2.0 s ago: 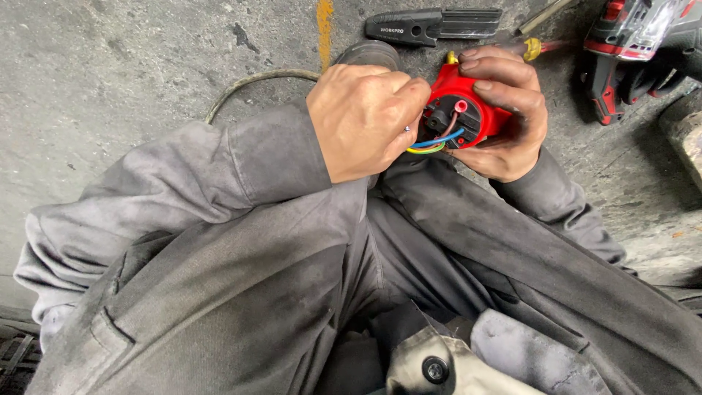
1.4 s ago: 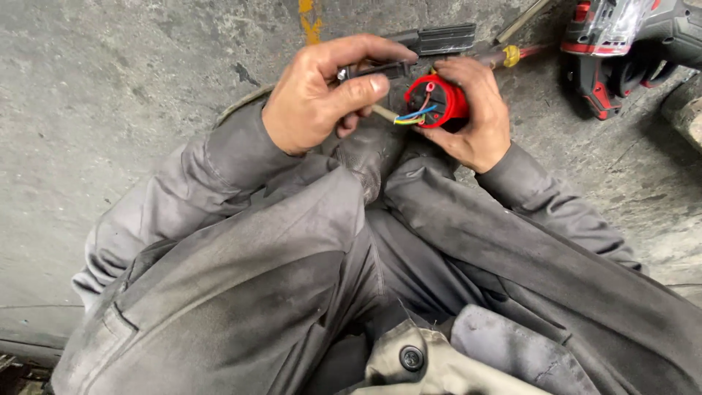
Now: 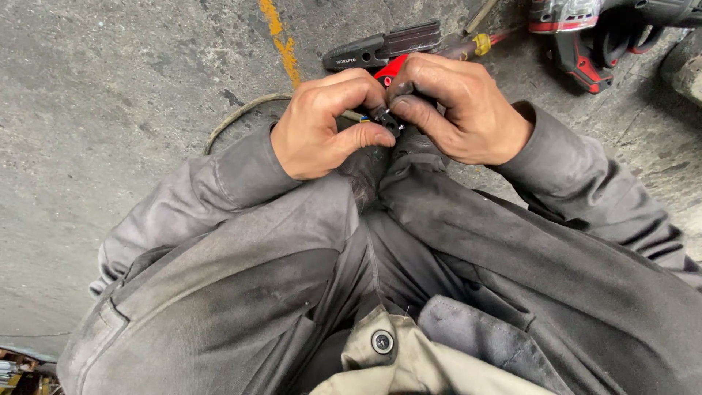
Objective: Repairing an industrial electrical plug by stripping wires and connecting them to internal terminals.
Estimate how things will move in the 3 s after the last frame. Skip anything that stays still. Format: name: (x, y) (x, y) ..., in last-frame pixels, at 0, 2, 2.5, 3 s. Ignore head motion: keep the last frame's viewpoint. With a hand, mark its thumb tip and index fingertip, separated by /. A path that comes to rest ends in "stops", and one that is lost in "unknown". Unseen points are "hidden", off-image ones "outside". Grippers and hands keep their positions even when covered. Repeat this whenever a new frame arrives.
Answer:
black cable clamp: (386, 118) (271, 72) (263, 74) (270, 77)
gray and red cordless drill: (598, 15) hidden hidden (578, 100)
left hand: (391, 144)/(379, 111) (260, 79)/(273, 58) (252, 81)/(269, 65) (262, 80)/(276, 77)

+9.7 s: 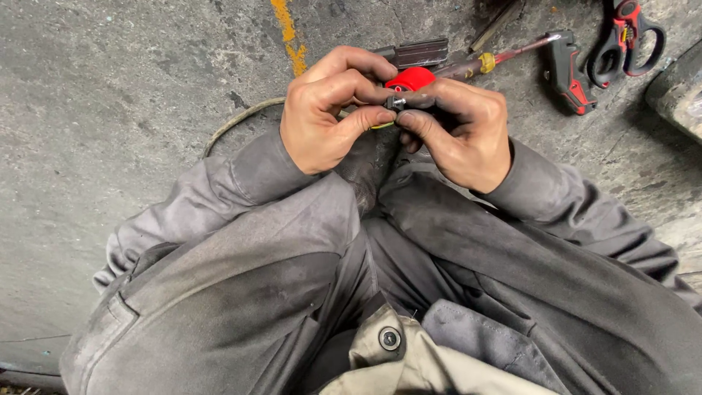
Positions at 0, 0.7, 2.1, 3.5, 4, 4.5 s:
red industrial plug: (411, 83) (411, 83) (411, 83) (404, 98) (405, 106) (410, 108)
black cable clamp: (395, 103) (402, 114) (381, 116) (359, 91) (362, 108) (367, 107)
beige power cable: (248, 112) (248, 112) (248, 112) (243, 114) (241, 113) (244, 98)
left hand: (390, 113)/(383, 101) (392, 129)/(389, 111) (374, 135)/(377, 116) (363, 97)/(353, 89) (367, 110)/(354, 95) (365, 113)/(364, 94)
right hand: (404, 116)/(402, 103) (409, 123)/(414, 109) (414, 109)/(416, 76) (411, 117)/(414, 73) (408, 129)/(413, 82) (400, 133)/(411, 90)

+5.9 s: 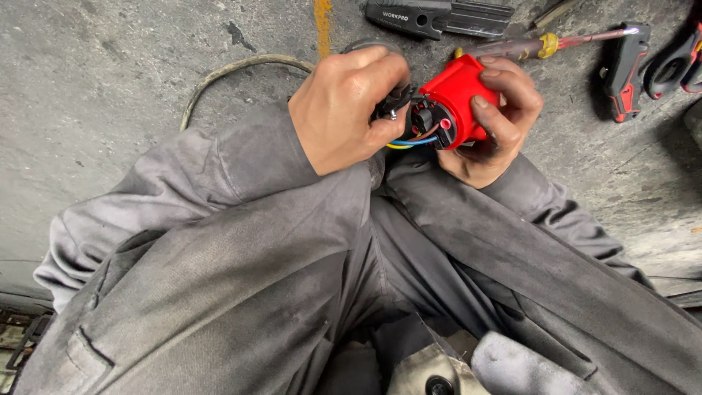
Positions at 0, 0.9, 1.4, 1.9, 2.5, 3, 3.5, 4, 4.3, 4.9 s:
red industrial plug: (455, 104) (470, 103) (469, 104) (454, 118) (454, 127) (454, 124) (444, 126) (438, 130) (453, 130) (442, 126)
black cable clamp: (395, 105) (397, 114) (398, 110) (397, 113) (397, 131) (398, 131) (398, 139) (400, 142) (400, 137) (399, 126)
beige power cable: (247, 61) (249, 55) (247, 70) (253, 83) (277, 80) (287, 78) (282, 78) (274, 75) (275, 71) (273, 77)
left hand: (402, 110)/(397, 86) (402, 116)/(415, 97) (399, 113)/(411, 91) (409, 122)/(413, 112) (408, 148)/(408, 125) (408, 144)/(403, 126) (390, 144)/(398, 124) (383, 138)/(397, 127) (393, 161)/(406, 145) (397, 131)/(403, 120)
right hand: (427, 130)/(478, 104) (430, 138)/(483, 119) (429, 143)/(503, 121) (417, 149)/(464, 104) (417, 163)/(463, 119) (416, 160)/(460, 114) (413, 159)/(450, 110) (413, 155)/(444, 109) (420, 161)/(457, 120) (409, 131)/(448, 90)

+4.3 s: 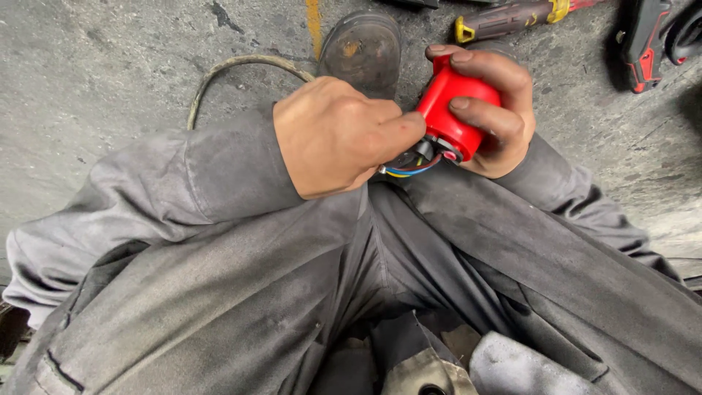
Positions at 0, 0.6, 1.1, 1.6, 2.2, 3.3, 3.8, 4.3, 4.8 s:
red industrial plug: (456, 112) (444, 107) (435, 108) (437, 105) (443, 102) (467, 65) (462, 64) (468, 64) (487, 79)
black cable clamp: (395, 123) (395, 111) (395, 101) (402, 109) (398, 136) (423, 75) (410, 77) (413, 89) (404, 92)
beige power cable: (244, 59) (244, 64) (245, 58) (240, 60) (258, 49) (268, 43) (248, 49) (262, 36) (250, 45)
left hand: (389, 151)/(402, 133) (392, 116)/(398, 104) (395, 109)/(393, 91) (399, 112)/(398, 91) (386, 136)/(397, 110) (403, 92)/(406, 59) (393, 97)/(397, 70) (408, 113)/(397, 78) (400, 105)/(384, 82)
right hand: (420, 147)/(460, 101) (407, 114)/(448, 66) (406, 110)/(435, 70) (405, 102)/(442, 65) (412, 103)/(450, 61) (459, 91)/(488, 28) (477, 87)/(482, 33) (473, 80)/(484, 20) (457, 132)/(467, 30)

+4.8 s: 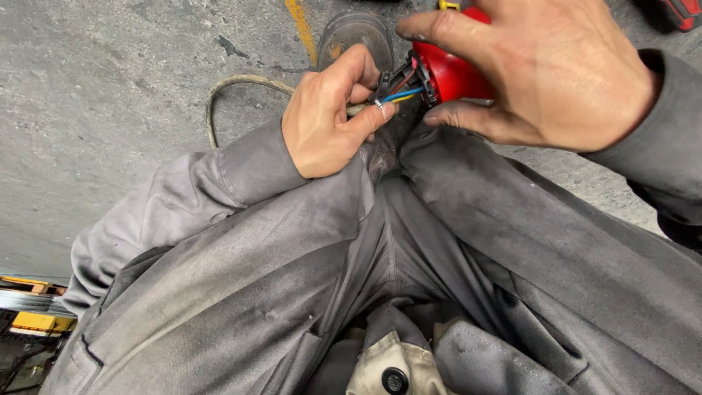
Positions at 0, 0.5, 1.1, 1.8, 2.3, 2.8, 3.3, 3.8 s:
red industrial plug: (452, 66) (443, 11) hidden hidden hidden hidden (458, 134) (443, 69)
black cable clamp: (387, 92) (379, 82) (388, 86) (381, 88) (385, 122) (389, 152) (390, 140) (385, 133)
beige power cable: (241, 79) (234, 88) (229, 92) (220, 98) (219, 109) stops
left hand: (387, 105)/(365, 87) (389, 93)/(373, 78) (389, 96)/(373, 77) (392, 107)/(380, 84) (395, 138)/(389, 121) (385, 154)/(404, 136) (381, 149)/(381, 133) (380, 141)/(383, 125)
right hand: (437, 123)/(417, 25) (403, 90)/(379, 46) (408, 98)/(409, 57) (403, 88)/(389, 64) (429, 137)/(358, 111) (439, 156)/(386, 149) (430, 154)/(397, 125) (407, 152)/(398, 118)

